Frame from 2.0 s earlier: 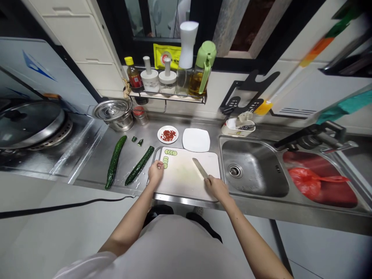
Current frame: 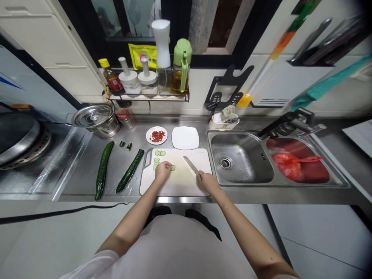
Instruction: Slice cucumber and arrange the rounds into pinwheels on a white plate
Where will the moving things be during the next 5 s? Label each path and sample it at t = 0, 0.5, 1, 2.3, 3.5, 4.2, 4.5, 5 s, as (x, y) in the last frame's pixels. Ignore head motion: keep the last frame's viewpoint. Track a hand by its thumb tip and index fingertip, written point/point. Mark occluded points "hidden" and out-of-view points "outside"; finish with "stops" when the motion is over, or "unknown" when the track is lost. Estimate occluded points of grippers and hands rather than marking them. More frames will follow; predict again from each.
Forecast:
kitchen knife with black handle: (194, 168) (187, 177) (184, 178) (182, 177) (186, 178) (195, 181) (197, 174) (194, 170)
round cucumber slice: (173, 167) (172, 168) (172, 168) (172, 168) (172, 168) (174, 169) (173, 169) (156, 169)
left hand: (170, 167)/(171, 166) (168, 166)/(169, 166) (168, 166)/(169, 166) (168, 166)/(169, 166) (168, 167)/(169, 166) (171, 167)/(171, 166) (171, 168)/(172, 168) (153, 170)/(154, 169)
right hand: (199, 175)/(200, 176) (194, 182)/(195, 182) (192, 184)/(193, 184) (192, 184)/(190, 183) (197, 186)/(192, 184) (201, 186)/(201, 187) (202, 180)/(202, 181) (199, 176)/(201, 178)

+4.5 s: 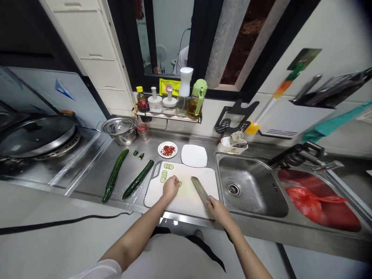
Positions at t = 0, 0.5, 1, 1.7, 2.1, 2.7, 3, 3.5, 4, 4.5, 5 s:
kitchen knife with black handle: (202, 193) (200, 188) (199, 188) (199, 189) (199, 189) (195, 191) (193, 191) (195, 192) (192, 192) (189, 194) (188, 193)
round cucumber slice: (179, 184) (162, 182) (162, 181) hidden hidden (162, 182) stops
round cucumber slice: (171, 167) (171, 167) (171, 167) (171, 167) (171, 168) (178, 181) (178, 181) (177, 180) (177, 182) stops
left hand: (177, 183)/(178, 183) (160, 182)/(160, 181) (159, 182)/(160, 180) (170, 167)/(171, 165) (170, 167)/(171, 167) (176, 179)/(177, 178) (177, 181)/(179, 178) (176, 180)/(178, 176) (177, 182)/(175, 182) (175, 182)/(174, 180) (174, 181)/(174, 181)
right hand: (208, 200)/(207, 202) (205, 196)/(206, 198) (204, 196)/(205, 199) (204, 196)/(204, 198) (204, 197)/(204, 198) (201, 199)/(201, 201) (199, 199)/(199, 201) (201, 200)/(201, 202) (199, 201)/(199, 203) stops

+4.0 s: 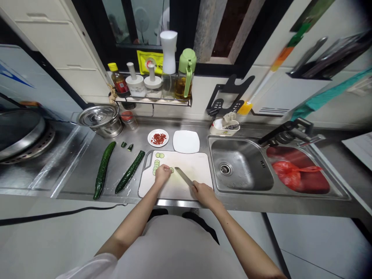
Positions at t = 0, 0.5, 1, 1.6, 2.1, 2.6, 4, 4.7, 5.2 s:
kitchen knife with black handle: (187, 178) (184, 181) (183, 180) (182, 180) (182, 180) (181, 179) (195, 172) (193, 170) (192, 169)
round cucumber slice: (171, 170) (172, 171) (172, 171) (172, 171) (172, 171) (172, 171) (172, 170) (170, 175) (156, 175)
left hand: (171, 170)/(169, 170) (168, 170)/(168, 168) (168, 170)/(168, 169) (167, 170)/(168, 169) (168, 169)/(168, 169) (168, 169)/(168, 169) (170, 170)/(170, 168) (168, 174)/(169, 173) (153, 175)/(154, 174)
right hand: (194, 186)/(194, 188) (191, 187)/(192, 189) (191, 187)/(191, 189) (192, 188)/(190, 188) (191, 187)/(189, 187) (192, 187)/(189, 186) (200, 180)/(201, 179) (198, 177)/(199, 177) (197, 177)/(198, 178)

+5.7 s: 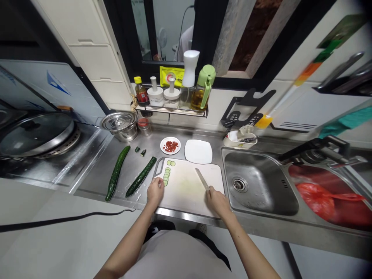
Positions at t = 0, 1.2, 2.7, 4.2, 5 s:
kitchen knife with black handle: (204, 181) (204, 182) (196, 190) (194, 189) (196, 192)
round cucumber slice: (173, 164) (174, 163) (184, 178) stops
left hand: (162, 183)/(163, 183) (172, 164)/(173, 162) (179, 176)/(181, 173) stops
right hand: (209, 191)/(209, 192) (209, 191)/(210, 192) (204, 200)/(203, 201) (204, 199)/(201, 197) (207, 203)/(204, 201)

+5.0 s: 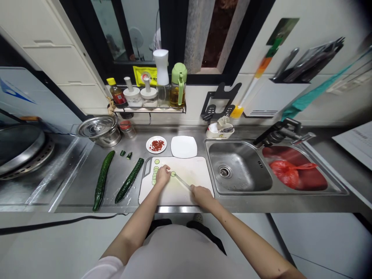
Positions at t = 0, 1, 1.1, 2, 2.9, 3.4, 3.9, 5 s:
kitchen knife with black handle: (185, 184) (194, 175) (194, 174) (193, 173) (193, 173) (192, 173) (193, 174) (186, 183)
round cucumber slice: (173, 174) (173, 174) (173, 174) (154, 183) stops
round cucumber slice: (157, 161) (157, 161) (157, 161) (157, 161) (157, 161) (157, 161) (170, 164) (174, 176)
left hand: (169, 172)/(169, 169) (171, 175)/(172, 172) (171, 174)/(173, 172) (150, 184)/(151, 182) (154, 165)/(153, 160) (155, 161)/(157, 158) (168, 164)/(168, 161) (172, 173)/(172, 172)
right hand: (196, 192)/(193, 191) (200, 182)/(200, 182) (199, 181)/(200, 181) (197, 180)/(198, 180) (198, 180)/(198, 181) (198, 181)/(198, 181) (199, 182)/(198, 181) (195, 191)/(194, 191)

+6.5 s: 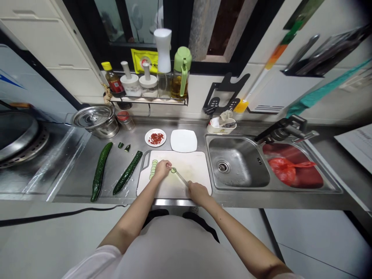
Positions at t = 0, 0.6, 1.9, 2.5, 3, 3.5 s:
kitchen knife with black handle: (183, 179) (184, 180) (201, 186) (206, 175) (206, 172) (204, 171)
round cucumber slice: (173, 170) (173, 170) (173, 170) (173, 170) (174, 170) (153, 179)
left hand: (170, 167)/(171, 166) (170, 167)/(171, 166) (170, 167)/(171, 166) (172, 167)/(172, 167) (173, 169)/(174, 168) (150, 178)/(151, 177)
right hand: (191, 188)/(189, 187) (193, 190)/(191, 189) (205, 187)/(206, 186) (206, 174)/(210, 170) (206, 173)/(210, 173) (204, 172)/(209, 172)

